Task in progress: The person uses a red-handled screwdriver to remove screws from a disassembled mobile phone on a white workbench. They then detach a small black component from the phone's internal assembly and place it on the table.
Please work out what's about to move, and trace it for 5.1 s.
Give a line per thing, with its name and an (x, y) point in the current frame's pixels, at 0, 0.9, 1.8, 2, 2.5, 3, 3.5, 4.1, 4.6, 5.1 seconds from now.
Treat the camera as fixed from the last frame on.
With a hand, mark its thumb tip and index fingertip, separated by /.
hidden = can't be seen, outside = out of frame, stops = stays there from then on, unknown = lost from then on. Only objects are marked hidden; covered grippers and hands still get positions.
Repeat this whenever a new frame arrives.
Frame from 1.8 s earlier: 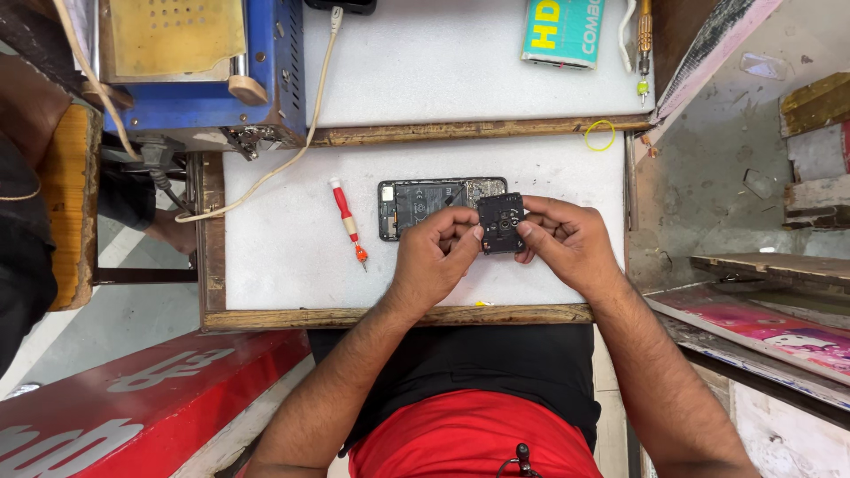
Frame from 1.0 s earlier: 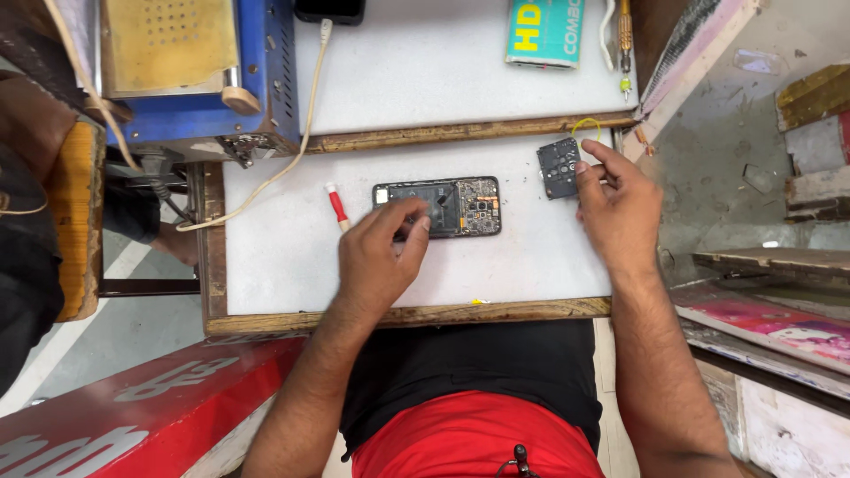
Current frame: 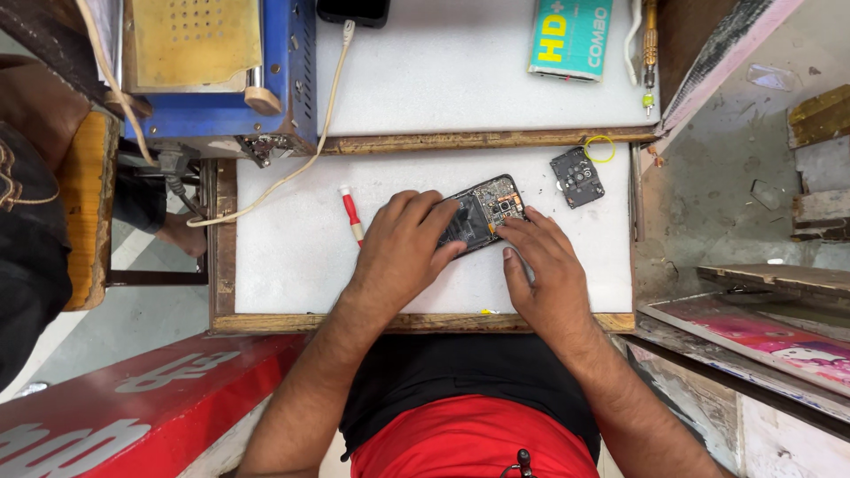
black phone battery: (458, 226) (463, 233) (380, 240) (403, 257) (473, 254) (462, 269) (471, 262) (476, 255) hidden hidden
left hand: (461, 252)/(453, 204) (463, 197)/(462, 196) (376, 180)/(390, 185) (400, 196)/(415, 200) (453, 225)/(461, 206) (465, 233)/(458, 228) (468, 253)/(457, 244) (458, 254)/(455, 243) unknown
right hand: (508, 252)/(500, 228) (489, 257)/(496, 227) (496, 255)/(497, 228) (480, 281)/(482, 250) (489, 266)/(476, 250) (477, 279)/(467, 260) (483, 267)/(483, 257) (498, 259)/(502, 235) (508, 253)/(499, 234) (530, 252)/(529, 236)

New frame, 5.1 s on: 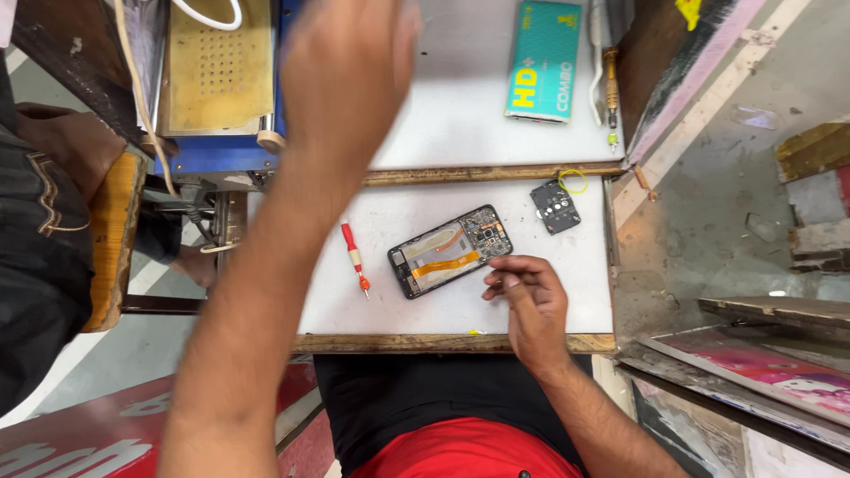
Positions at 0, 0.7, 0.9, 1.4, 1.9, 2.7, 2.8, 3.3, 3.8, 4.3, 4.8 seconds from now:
red-handled screwdriver: (355, 256) (355, 256) (355, 256) (355, 256) (355, 256) (354, 275) (354, 284) (359, 293) (361, 289) (363, 287) hidden
left hand: (421, 8)/outside (361, 260)/(343, 232) (431, 303)/(424, 255) (436, 298)/(399, 265) (366, 261)/(341, 243) (397, 284)/(357, 253) (398, 289)/(360, 268) (396, 285)/(367, 279) (399, 288)/(373, 284) (401, 287)/(376, 284) (404, 301)/(411, 290)
right hand: (510, 278)/(508, 264) (528, 273)/(528, 263) (514, 277)/(506, 269) (498, 287)/(489, 278) (459, 316)/(455, 277) (458, 315)/(457, 288) stops

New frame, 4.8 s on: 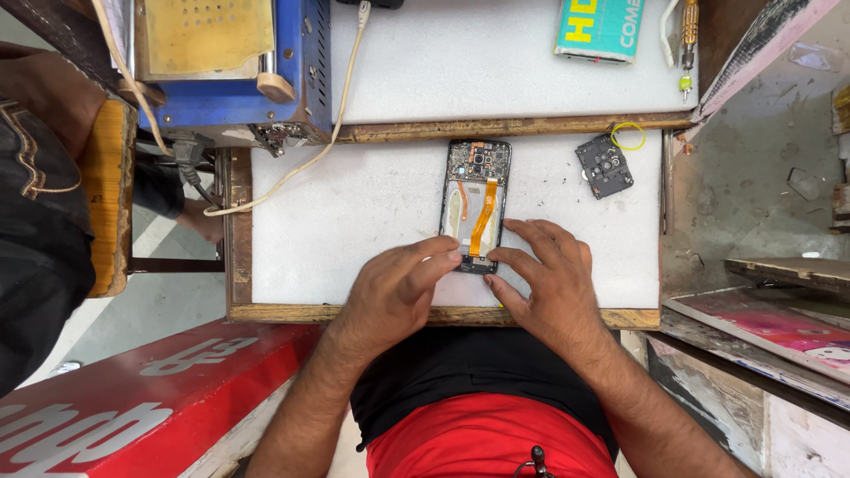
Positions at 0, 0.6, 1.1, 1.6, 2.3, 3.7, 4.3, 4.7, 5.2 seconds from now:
red-handled screwdriver: hidden hidden (410, 260) (417, 270) (406, 259) (415, 266) (383, 266) (386, 276) (427, 268)
left hand: (432, 266)/(445, 256) (437, 268)/(434, 249) (443, 254)/(424, 228) (435, 258)/(432, 237) (437, 249)/(424, 217) (440, 258)/(416, 231) (404, 259)/(369, 238) (422, 268)/(388, 243) (454, 260)/(428, 232)
right hand: (491, 281)/(494, 252) (491, 282)/(494, 254) (489, 281)/(491, 252) (494, 275)/(491, 256) (455, 267)/(451, 244) (456, 270)/(454, 249) (539, 218)/(549, 211) (546, 226)/(531, 205) (486, 266)/(482, 245)

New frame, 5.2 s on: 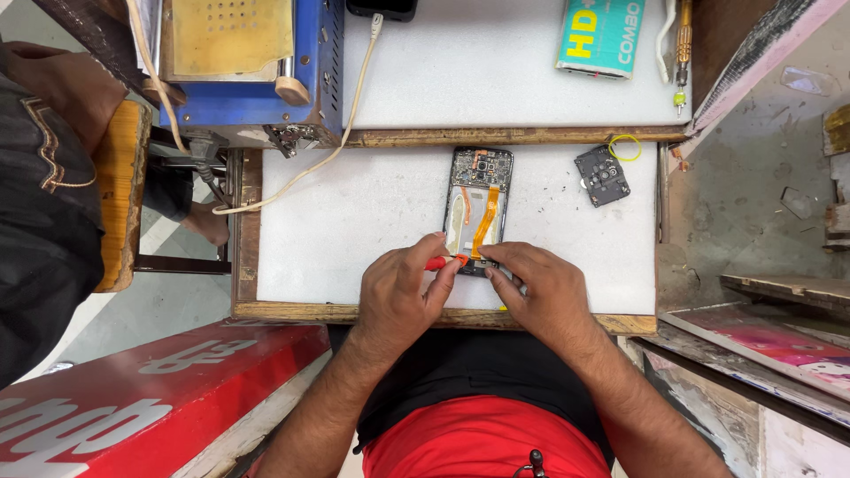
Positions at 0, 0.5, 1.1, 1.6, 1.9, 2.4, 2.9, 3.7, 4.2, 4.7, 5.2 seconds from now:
red-handled screwdriver: (440, 263) (467, 258) (465, 258) hidden hidden hidden hidden hidden (463, 260) (445, 258) (443, 257)
left hand: (460, 264)/(436, 235) (473, 269)/(465, 241) (467, 264)/(462, 243) (476, 266)/(478, 255) (486, 265)/(477, 259) (467, 276)/(490, 255) (458, 268)/(487, 245) (463, 272)/(486, 250) (463, 268)/(464, 241) (459, 262)/(448, 234) (460, 258)/(445, 234)

